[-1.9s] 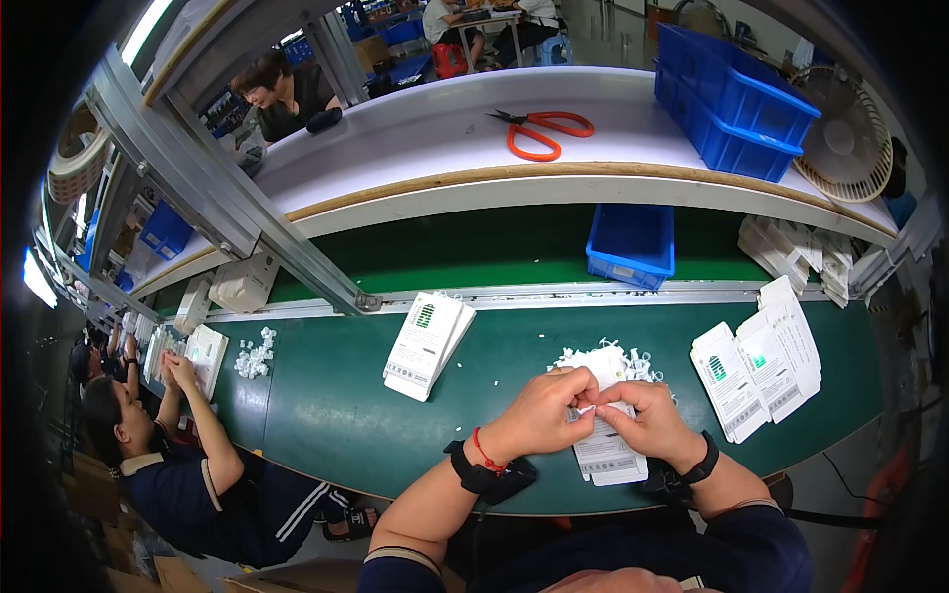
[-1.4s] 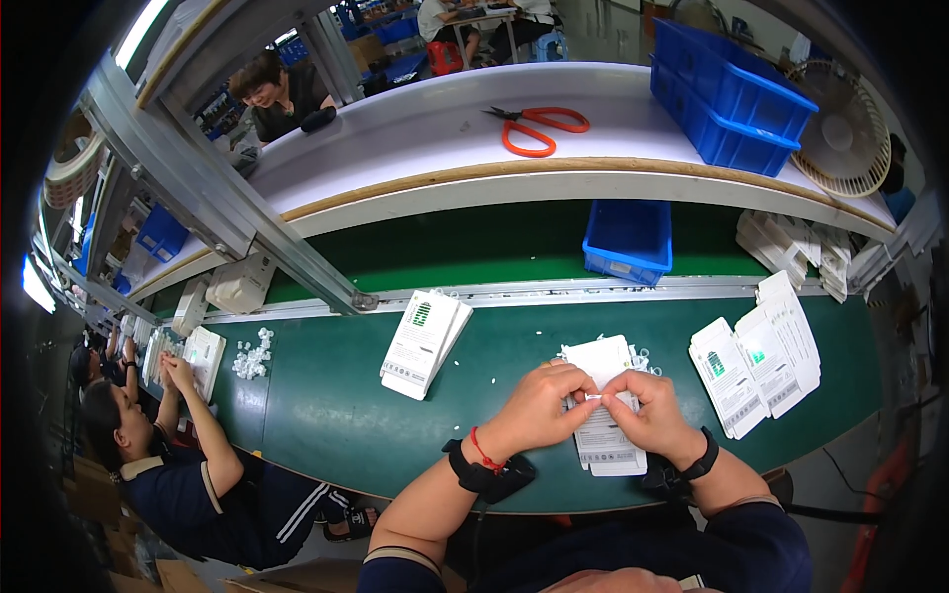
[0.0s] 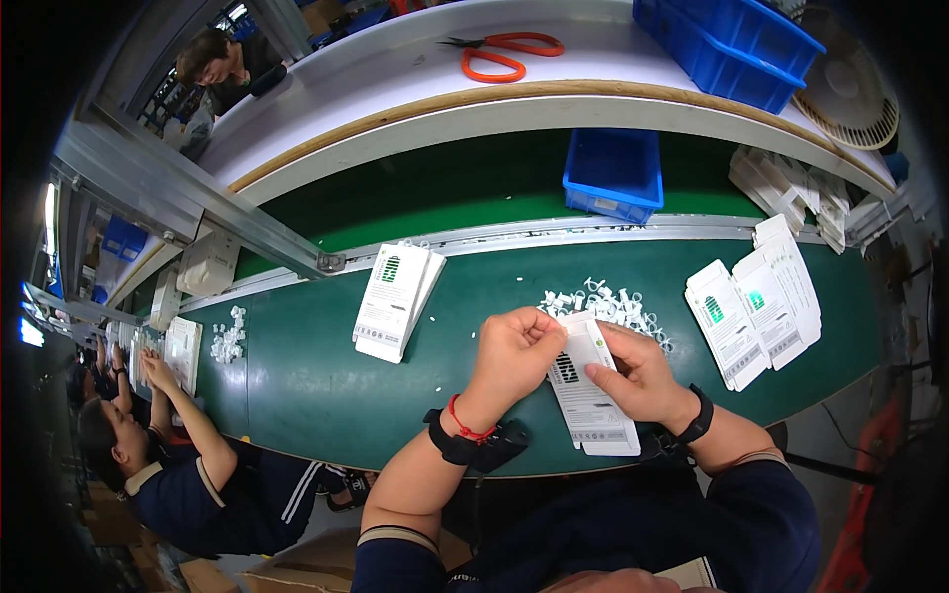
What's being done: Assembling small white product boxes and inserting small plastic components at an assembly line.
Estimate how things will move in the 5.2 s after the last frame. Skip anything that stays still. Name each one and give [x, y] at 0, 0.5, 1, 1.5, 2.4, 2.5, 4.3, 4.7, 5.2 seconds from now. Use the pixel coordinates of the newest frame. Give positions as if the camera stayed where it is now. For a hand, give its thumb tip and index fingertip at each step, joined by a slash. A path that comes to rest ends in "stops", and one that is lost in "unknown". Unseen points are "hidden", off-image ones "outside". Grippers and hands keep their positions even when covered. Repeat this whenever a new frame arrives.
white battery box with green logo: [590, 385] [586, 403] [601, 419] [589, 415] [565, 370] [562, 368] [548, 335] [549, 331] [537, 341]
small white plastic hook: [558, 325] [571, 331] [595, 343] hidden hidden hidden hidden hidden hidden
left hand: [563, 332]/[562, 336] [574, 334]/[570, 337] [604, 362]/[595, 336] [601, 363]/[587, 305] [517, 386]/[599, 303] [520, 388]/[598, 303] [593, 369]/[574, 277] [593, 354]/[565, 282] [583, 362]/[576, 286]
right hand: [592, 372]/[575, 326] [597, 366]/[582, 337] [602, 355]/[612, 345] [617, 343]/[622, 334] [592, 380]/[568, 371] [592, 381]/[568, 372] [594, 357]/[574, 343] [609, 342]/[583, 311] [600, 355]/[591, 307]

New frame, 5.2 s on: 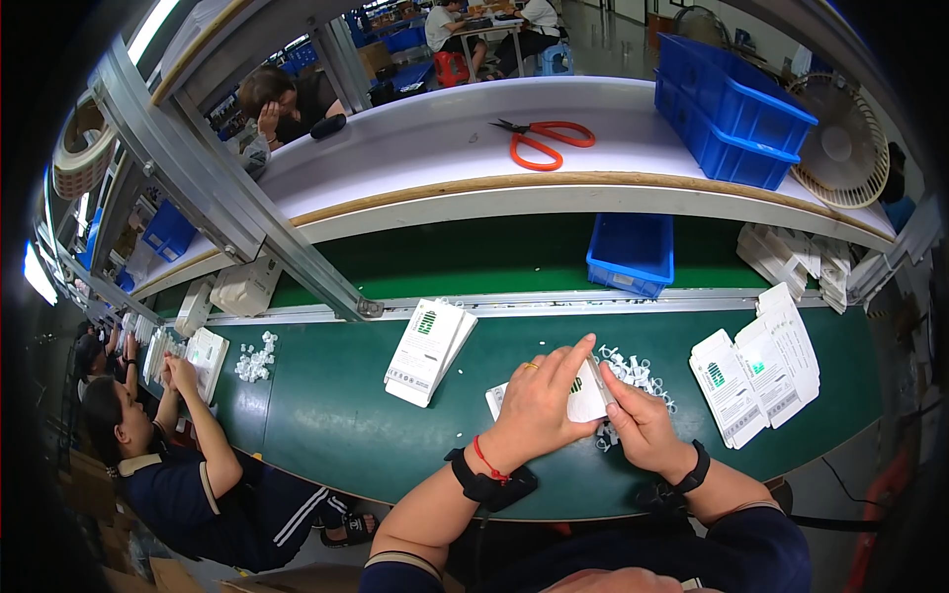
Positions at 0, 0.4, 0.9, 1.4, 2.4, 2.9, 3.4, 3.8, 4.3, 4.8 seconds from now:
white battery box with green logo: [555, 394] [555, 401] [572, 393] [590, 388] [575, 376] [426, 344] [384, 356] stops
white battery box with green logo: [728, 388] [728, 388] [728, 388] [728, 388] [728, 388] [723, 373] [719, 369] [720, 379] [678, 365] [635, 414]
small white plastic hook: hidden hidden hidden hidden hidden hidden hidden [547, 368] [547, 361] [619, 368]
left hand: [593, 417]/[592, 348] [593, 429]/[615, 376] [597, 429]/[610, 357] [600, 425]/[595, 348] [584, 403]/[566, 333] [453, 361]/[409, 329] [507, 354]/[485, 325] [547, 386]/[544, 377] [552, 369]/[546, 365] [617, 377]/[617, 363]
right hand: [609, 411]/[604, 367] [611, 408]/[610, 389] [622, 393]/[623, 381] [648, 371]/[651, 370] [619, 394]/[627, 344] [704, 370]/[727, 327] [697, 378]/[723, 322] [712, 357]/[726, 320] [694, 322]/[685, 303] [633, 383]/[625, 374]

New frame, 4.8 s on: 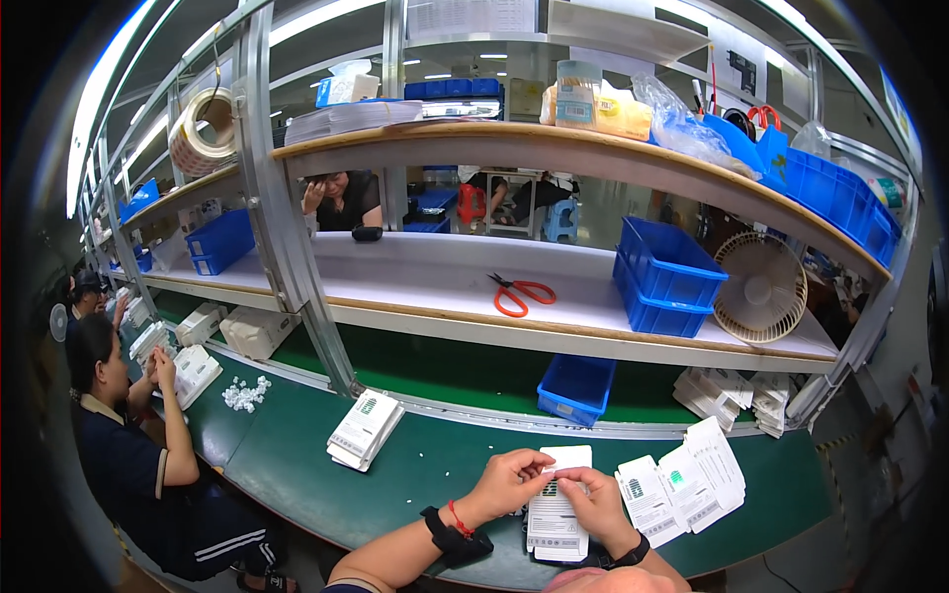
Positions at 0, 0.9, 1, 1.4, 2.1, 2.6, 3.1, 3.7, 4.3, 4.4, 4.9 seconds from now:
white battery box with green logo: [559, 504] [549, 506] [547, 504] [544, 518] [548, 531] [547, 544] [543, 546] [529, 551] [532, 528] [529, 514] [517, 495]
small white plastic hook: [552, 471] [534, 491] [531, 482] [527, 481] [531, 486] [544, 497] [545, 494] hidden hidden hidden hidden
left hand: [549, 477]/[550, 468] [536, 492]/[533, 489] [531, 485]/[529, 485] [525, 485]/[524, 484] [529, 491]/[531, 493] [544, 504]/[543, 497] [543, 503]/[541, 499] [545, 508]/[545, 487] [538, 496]/[531, 460] [530, 484]/[519, 451] [483, 460]/[541, 456]
right hand: [562, 485]/[557, 478] [554, 495]/[558, 468] [554, 490]/[565, 452] [541, 510]/[535, 484] [546, 501]/[535, 488] [549, 501]/[553, 494] [552, 501]/[552, 491] [551, 506]/[561, 494] [563, 488]/[574, 476] [558, 487]/[564, 476] [537, 510]/[532, 509]

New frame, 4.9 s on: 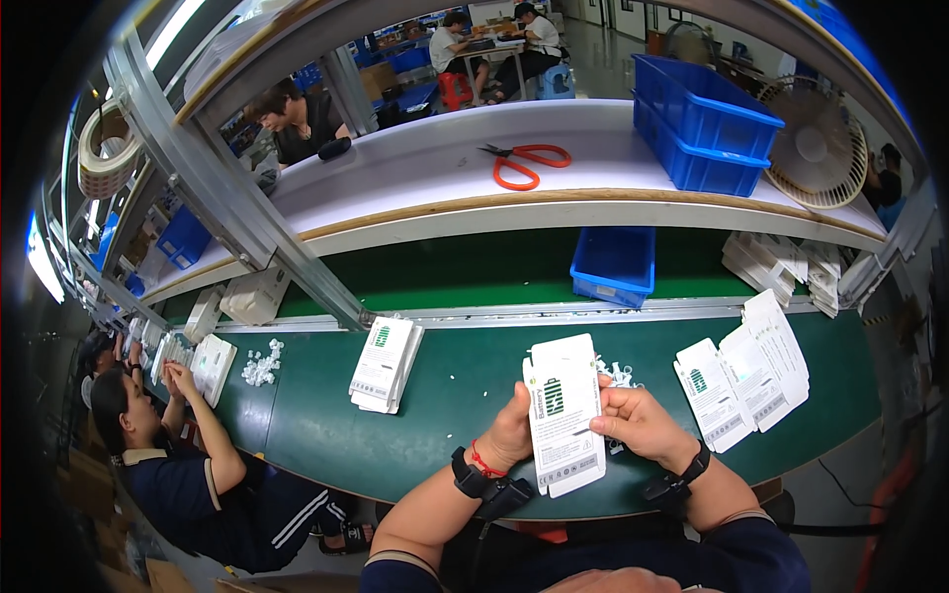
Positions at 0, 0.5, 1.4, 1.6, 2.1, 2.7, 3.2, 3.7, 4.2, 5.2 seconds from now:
white battery box with green logo: [565, 415] [560, 421] [563, 415] [583, 387] [590, 390] [603, 397] [597, 356] [557, 388] [559, 391] [573, 387]
left hand: [516, 384]/[586, 357] [525, 429]/[598, 368] [543, 404]/[591, 370] [558, 379]/[581, 379] [570, 389]/[583, 401] [581, 410]/[589, 420] [559, 377]/[560, 346] [585, 419]/[567, 340] [584, 416]/[571, 352] [581, 421]/[580, 349]
right hand: [590, 423]/[585, 423] [585, 428]/[571, 418] [583, 439]/[583, 438] [596, 412]/[592, 412] [598, 412]/[586, 416] [639, 372]/[624, 403] [652, 353]/[633, 372] [592, 410]/[582, 420] [599, 401]/[584, 372] [621, 381]/[623, 375]

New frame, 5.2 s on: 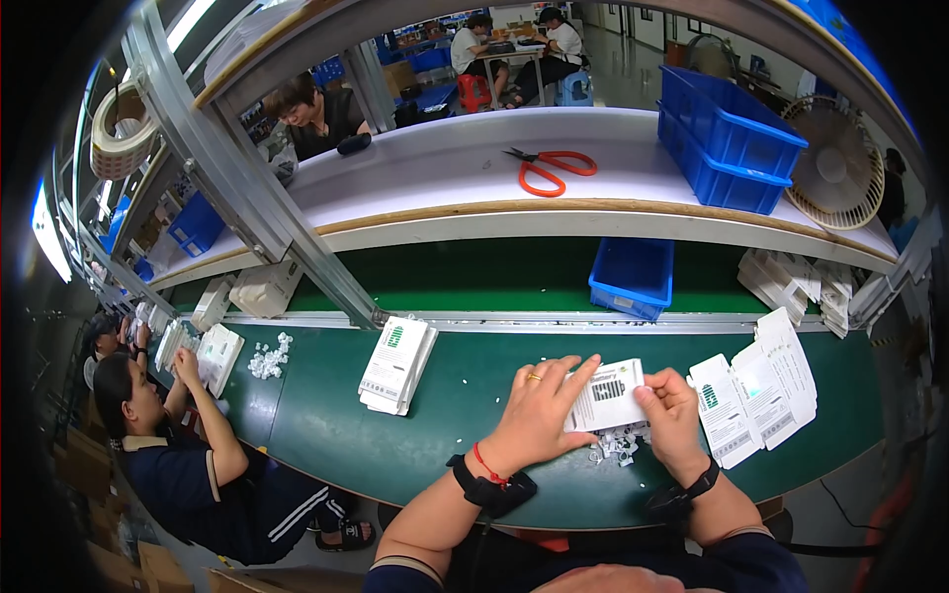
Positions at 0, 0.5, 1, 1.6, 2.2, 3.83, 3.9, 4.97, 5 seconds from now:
white battery box with green logo: [586, 397] [595, 398] [595, 398] [596, 400] [598, 398] [376, 368] stops
white battery box with green logo: [724, 409] [724, 409] [724, 409] [724, 409] [724, 409] [715, 398] [711, 398] [627, 422] [621, 427]
left hand: [591, 432]/[596, 360] [590, 436]/[598, 362] [591, 434]/[592, 360] [586, 433]/[592, 366] [590, 436]/[594, 368] [428, 363]/[388, 317] [465, 360]/[446, 315] [592, 408]/[591, 404] [594, 411]/[595, 404]
right hand: [634, 393]/[635, 388] [654, 384]/[650, 386] [648, 397]/[646, 373] [653, 389]/[647, 384] [648, 395]/[648, 374] [701, 396]/[725, 359] [700, 399]/[724, 362] [643, 393]/[639, 371] [634, 400]/[628, 380]

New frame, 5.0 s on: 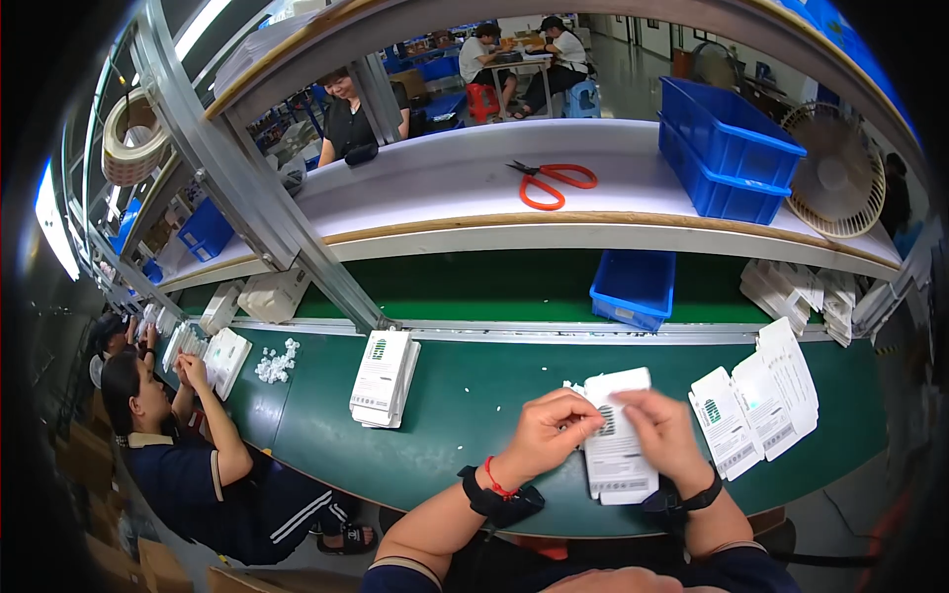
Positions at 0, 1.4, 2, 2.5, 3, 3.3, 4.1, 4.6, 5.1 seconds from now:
white battery box with green logo: [620, 436] [589, 448] [593, 462] [572, 452] [584, 486] [585, 487] [576, 494] [588, 491] [600, 489]
small white plastic hook: [601, 417] [584, 408] [576, 407] [581, 402] [594, 425] [597, 425] [603, 435] [598, 432] [605, 446]
left hand: [594, 420]/[595, 413] [583, 411]/[582, 408] [583, 409]/[581, 408] [584, 405]/[582, 401] [598, 430]/[595, 429] [598, 434]/[596, 432] [602, 443]/[600, 438] [600, 453]/[602, 424] [605, 465]/[618, 418]
right hand: [633, 410]/[629, 390] [602, 441]/[593, 412] [600, 451]/[587, 413] [587, 460]/[575, 427] [611, 432]/[603, 423] [610, 430]/[609, 420] [609, 443]/[619, 422] [607, 437]/[624, 426] [613, 441]/[631, 429]

